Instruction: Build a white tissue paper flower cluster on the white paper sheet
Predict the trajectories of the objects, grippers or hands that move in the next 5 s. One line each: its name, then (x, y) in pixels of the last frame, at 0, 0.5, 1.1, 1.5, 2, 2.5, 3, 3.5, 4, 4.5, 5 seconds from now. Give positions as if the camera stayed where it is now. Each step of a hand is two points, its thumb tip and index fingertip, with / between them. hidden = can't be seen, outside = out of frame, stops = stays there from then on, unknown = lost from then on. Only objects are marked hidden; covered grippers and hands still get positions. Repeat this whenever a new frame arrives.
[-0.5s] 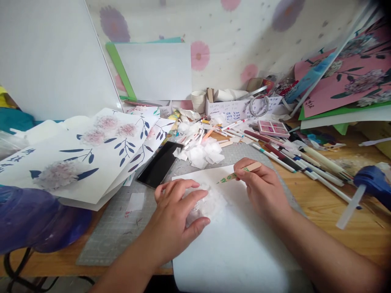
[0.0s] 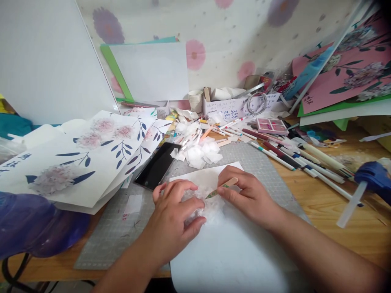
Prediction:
thin wooden stick tool with green tip: (222, 188) (221, 190) (227, 188) (224, 191) (226, 191) (226, 193) (241, 167) (221, 153) (230, 170) (244, 162) (239, 187)
small white tissue paper square: hidden hidden hidden hidden hidden hidden hidden (209, 156) (208, 175) (211, 186) (211, 200)
left hand: (198, 213)/(203, 211) (198, 213)/(201, 213) (197, 214)/(206, 204) (198, 215)/(205, 213) (201, 219)/(210, 209) (198, 211)/(202, 215) (194, 210)/(200, 210) (190, 212)/(197, 211) (196, 180)/(196, 164) (207, 186)/(206, 185) (208, 194)/(209, 200)
right hand: (220, 187)/(224, 199) (218, 190)/(222, 201) (226, 184)/(232, 198) (222, 189)/(227, 202) (223, 189)/(231, 202) (223, 192)/(231, 205) (235, 167)/(237, 170) (219, 159)/(221, 161) (213, 178)/(227, 183) (232, 168)/(231, 164) (229, 181)/(233, 190)

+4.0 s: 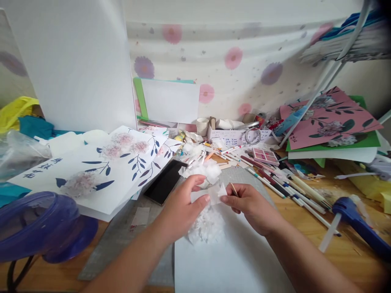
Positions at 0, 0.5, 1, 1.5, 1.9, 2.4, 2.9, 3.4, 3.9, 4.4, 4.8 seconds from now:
thin wooden stick tool with green tip: (234, 190) (244, 185) (241, 205) (227, 213) (223, 213) (244, 192) (255, 185) (248, 186) (255, 187) (259, 187) (258, 187)
small white tissue paper square: (216, 193) (217, 203) (216, 217) (212, 218) (206, 220) hidden hidden hidden hidden hidden hidden
left hand: (206, 196)/(205, 182) (214, 202)/(213, 202) (213, 211)/(214, 216) (207, 210)/(208, 213) (200, 225)/(204, 211) (202, 239)/(205, 208) (202, 237)/(206, 209) (210, 225)/(211, 209) (220, 207)/(224, 215) (222, 201)/(225, 205) (212, 194)/(212, 198)
right hand: (220, 196)/(231, 202) (234, 189)/(232, 185) (234, 200)/(236, 208) (217, 216)/(219, 219) (215, 213)/(218, 221) (240, 184)/(241, 192) (253, 178)/(253, 185) (248, 179)/(246, 188) (254, 179)/(250, 188) stops

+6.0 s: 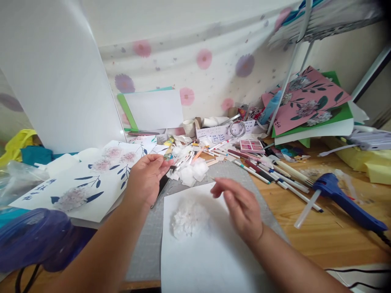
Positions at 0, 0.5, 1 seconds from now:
thin wooden stick tool with green tip: (224, 192) (215, 203) (213, 200)
left hand: (166, 158)/(161, 159) (170, 133)/(168, 132) (192, 156)/(201, 146)
right hand: (226, 191)/(216, 180) (209, 202)/(198, 195) (208, 197)/(198, 193)

